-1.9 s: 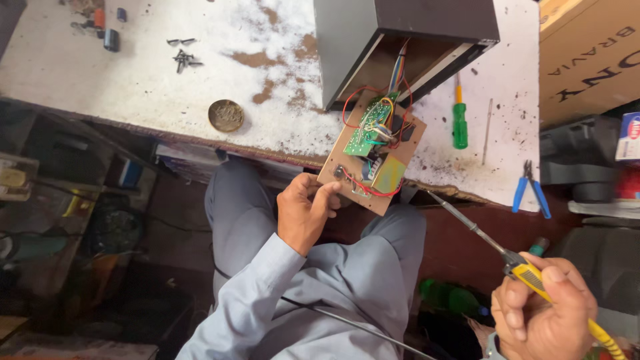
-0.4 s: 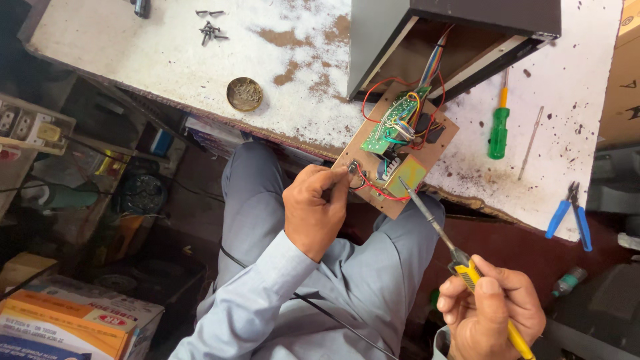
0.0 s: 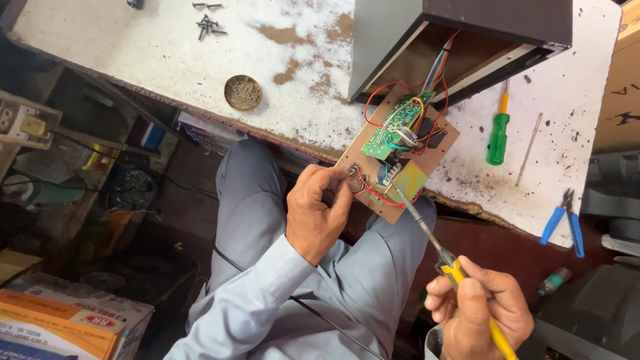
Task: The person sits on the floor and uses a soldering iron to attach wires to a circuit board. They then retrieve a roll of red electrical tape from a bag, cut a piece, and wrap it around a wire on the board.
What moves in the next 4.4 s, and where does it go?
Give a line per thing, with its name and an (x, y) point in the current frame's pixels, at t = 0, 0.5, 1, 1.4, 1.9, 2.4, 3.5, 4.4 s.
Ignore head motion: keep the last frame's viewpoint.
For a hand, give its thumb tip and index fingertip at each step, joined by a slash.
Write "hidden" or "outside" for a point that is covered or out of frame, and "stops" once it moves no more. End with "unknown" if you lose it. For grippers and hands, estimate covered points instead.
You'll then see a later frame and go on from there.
yellow soldering iron: (451, 269) (419, 257) (402, 250) (399, 249) (406, 248) (411, 250) (397, 236) (406, 212)
right hand: (471, 281)/(464, 265) (431, 265)/(431, 250) (411, 257)/(414, 240) (407, 257)/(411, 240) (414, 256)/(417, 238) (422, 256)/(423, 240) (408, 240)/(409, 226) (416, 213)/(412, 201)

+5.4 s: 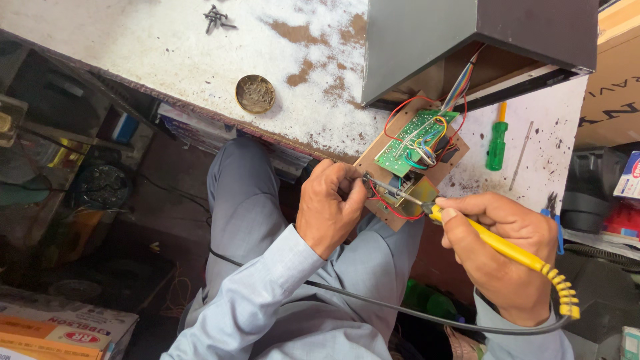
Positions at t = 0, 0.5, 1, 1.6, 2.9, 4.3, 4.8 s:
yellow soldering iron: (437, 213) (440, 217) (437, 216) (447, 224) (470, 265) (483, 287) (481, 304)
left hand: (359, 182)/(357, 177) (359, 183)/(357, 177) (358, 182)/(357, 177) (359, 182)/(357, 178) (360, 181)/(357, 174) (361, 182)/(354, 180) (352, 203)/(364, 185)
right hand: (451, 214)/(445, 204) (454, 216)/(447, 207) (450, 214)/(443, 208) (461, 227)/(457, 213) (488, 268)/(484, 256) (504, 294)/(499, 281) (495, 314)/(493, 296)

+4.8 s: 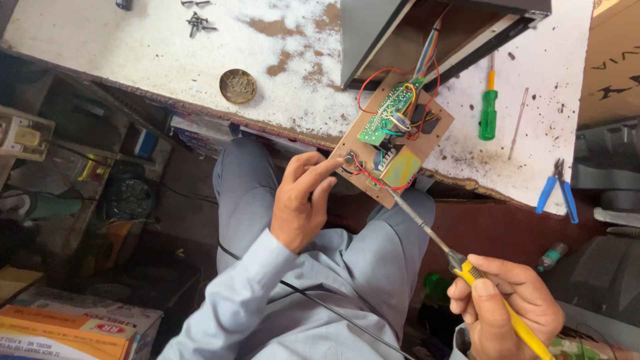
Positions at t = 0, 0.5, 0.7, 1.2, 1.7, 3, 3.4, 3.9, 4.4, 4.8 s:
yellow soldering iron: (467, 271) (483, 281) (482, 282) (464, 270) (463, 269) (403, 250) stops
left hand: (329, 181)/(337, 162) (338, 181)/(374, 177) (345, 184)/(370, 184) (354, 166)/(349, 153) (345, 171)/(363, 157) (359, 170)/(352, 169) stops
right hand: (481, 279)/(479, 262) (497, 292)/(497, 273) (496, 295)/(496, 274) (480, 281)/(476, 261) (479, 281)/(475, 260) (407, 258)/(415, 241) (413, 259)/(421, 240) stops

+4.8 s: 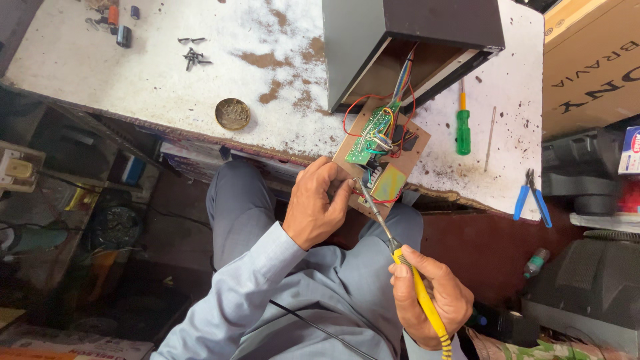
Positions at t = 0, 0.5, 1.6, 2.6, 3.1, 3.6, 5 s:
yellow soldering iron: (400, 256) (399, 256) (399, 254) (400, 254) (414, 260) (273, 236) (477, 249)
left hand: (350, 184)/(345, 184) (350, 183)/(344, 182) (350, 182)/(345, 183) (349, 181)/(343, 180) (350, 182)/(348, 180) (252, 254)/(272, 251) (332, 191)/(325, 167)
right hand: (405, 265)/(410, 248) (405, 266)/(410, 248) (404, 263)/(409, 246) (405, 262)/(409, 247) (419, 270)/(429, 253) (260, 263)/(275, 240) (498, 256)/(481, 246)

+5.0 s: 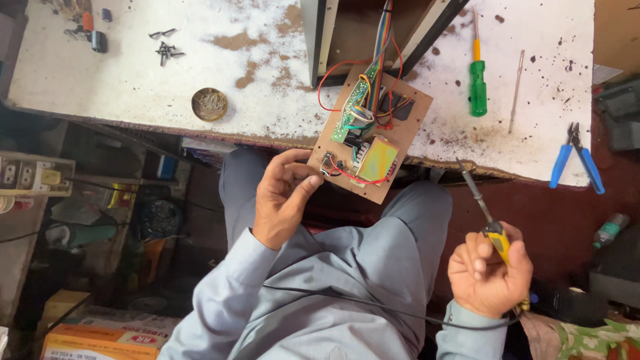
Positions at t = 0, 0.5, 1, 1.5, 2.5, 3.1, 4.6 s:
yellow soldering iron: (497, 238) (454, 283) (372, 250) (359, 249) (353, 243) stops
left hand: (316, 182)/(308, 157) (340, 172)/(322, 156) (334, 164)/(320, 159) (319, 167)/(317, 163) (320, 163)/(334, 166) (316, 162)/(333, 164) (313, 167)/(323, 175)
right hand: (523, 247)/(501, 235) (474, 291)/(467, 276) (372, 259)/(383, 247) (356, 259)/(368, 246) (345, 254)/(352, 244) stops

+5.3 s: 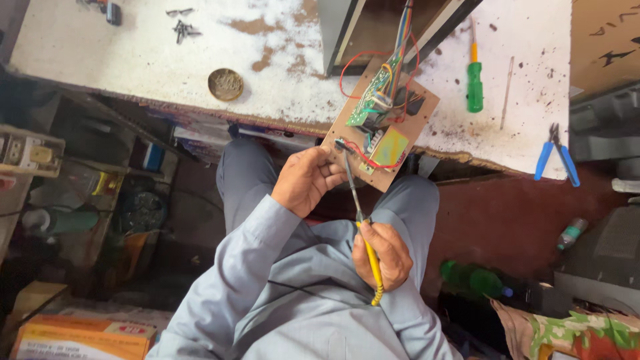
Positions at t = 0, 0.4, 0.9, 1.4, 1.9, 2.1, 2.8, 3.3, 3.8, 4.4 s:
yellow soldering iron: (363, 226) (363, 223) (366, 225) (369, 233) (352, 229) (349, 228) (355, 231) (360, 235) (370, 222) (394, 252)
left hand: (324, 152)/(334, 156) (323, 152)/(334, 157) (322, 151)/(335, 154) (322, 152)/(335, 154) (321, 151)/(331, 158) (320, 151)/(330, 156) (324, 152)/(333, 157) (324, 152)/(333, 157) (323, 152)/(335, 155) (316, 151)/(312, 143)
right hand: (359, 235)/(366, 224) (359, 234)/(366, 222) (364, 234)/(370, 223) (368, 241)/(377, 231) (342, 237)/(354, 228) (340, 237)/(352, 228) (349, 240)/(362, 232) (353, 241)/(366, 232) (370, 234)/(378, 220) (395, 263)/(405, 253)

